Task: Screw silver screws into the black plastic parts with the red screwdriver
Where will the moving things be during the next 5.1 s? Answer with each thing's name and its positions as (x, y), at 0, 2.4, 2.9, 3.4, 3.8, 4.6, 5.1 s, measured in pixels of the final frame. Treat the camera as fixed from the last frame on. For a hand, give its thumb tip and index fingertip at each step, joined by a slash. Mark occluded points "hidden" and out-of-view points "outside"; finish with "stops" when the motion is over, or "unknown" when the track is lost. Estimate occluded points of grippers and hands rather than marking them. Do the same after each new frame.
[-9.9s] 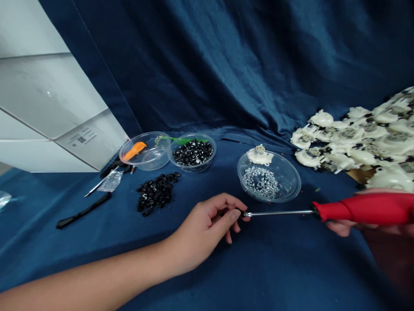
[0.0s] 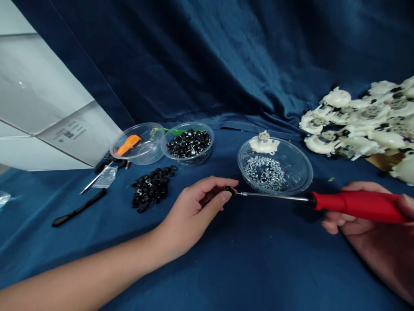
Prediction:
red screwdriver: (336, 202) (315, 205) (313, 203) (311, 201) stops
small black plastic part: (229, 190) (222, 188) stops
silver screw: (239, 193) (230, 191) (229, 190) stops
left hand: (231, 194)/(239, 184) (225, 189)/(232, 186) (224, 188)/(231, 185) stops
right hand: (399, 194)/(345, 190) (355, 203)/(341, 202) unknown

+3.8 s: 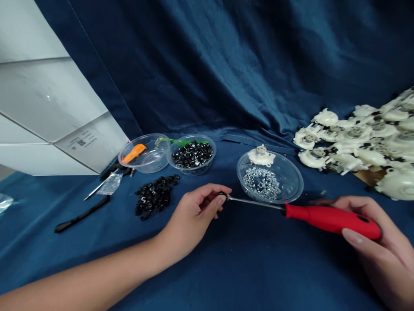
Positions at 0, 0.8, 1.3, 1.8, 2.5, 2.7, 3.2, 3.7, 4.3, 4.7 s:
red screwdriver: (307, 213) (305, 217) (306, 216) (305, 217) (303, 217) (302, 216) (301, 215) (301, 216) (300, 213) (299, 213)
right hand: (338, 224)/(332, 210) (339, 221)/(328, 225) (339, 220)/(325, 217) (328, 232)/(326, 213) (324, 231)/(321, 213) (323, 233)/(323, 214) (324, 234)/(324, 211) (325, 235)/(326, 211) (325, 225)/(318, 210) (330, 224)/(320, 218)

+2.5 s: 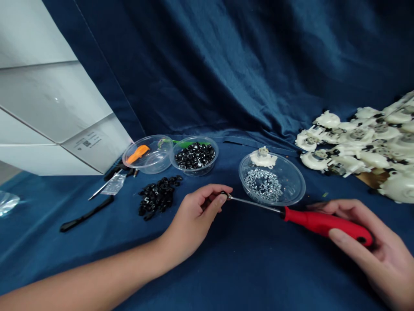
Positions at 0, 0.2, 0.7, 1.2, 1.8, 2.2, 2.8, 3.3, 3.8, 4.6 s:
right hand: (327, 232)/(324, 215) (325, 235)/(326, 216) (327, 236)/(327, 213) (327, 237)/(329, 212) (327, 227)/(321, 212) (333, 226)/(323, 220) (336, 225)/(322, 217) (329, 228)/(321, 217) (332, 224)/(328, 233) (338, 221)/(337, 228)

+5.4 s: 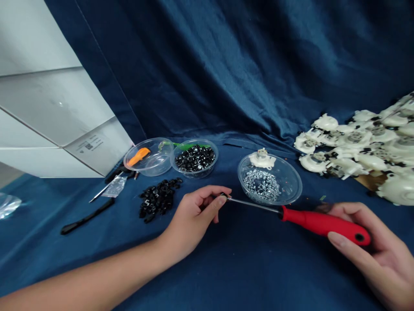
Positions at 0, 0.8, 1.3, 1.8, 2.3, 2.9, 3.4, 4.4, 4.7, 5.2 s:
red screwdriver: (304, 219) (307, 228) (310, 223) (307, 216) (307, 219) (305, 216) (307, 215) (311, 215) (307, 216) (297, 236)
left hand: (226, 197)/(232, 193) (227, 197)/(233, 193) (229, 199)/(235, 195) (228, 200)/(234, 196) (229, 201)/(235, 197) (227, 199)/(233, 195) (228, 199)/(233, 195) (223, 198)/(235, 193) (184, 145)/(190, 134) (161, 215)/(164, 203)
right hand: (329, 233)/(327, 217) (334, 232)/(312, 229) (339, 232)/(336, 215) (339, 226)/(333, 230) (338, 226)/(328, 228) (334, 228)/(324, 213) unknown

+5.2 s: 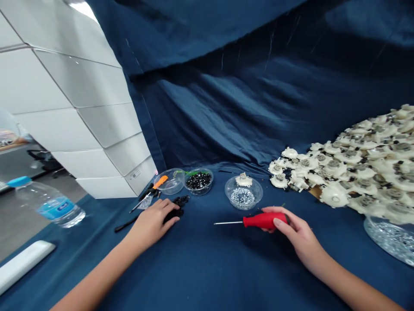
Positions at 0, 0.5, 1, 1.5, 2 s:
red screwdriver: (255, 221) (263, 214) (270, 208) (275, 208) (270, 214)
small black plastic part: hidden hidden (187, 211) (221, 208) hidden
left hand: (179, 216)/(180, 210) (182, 215)/(185, 214) (189, 216)/(189, 212) (225, 204)/(228, 207) (215, 198)/(212, 216)

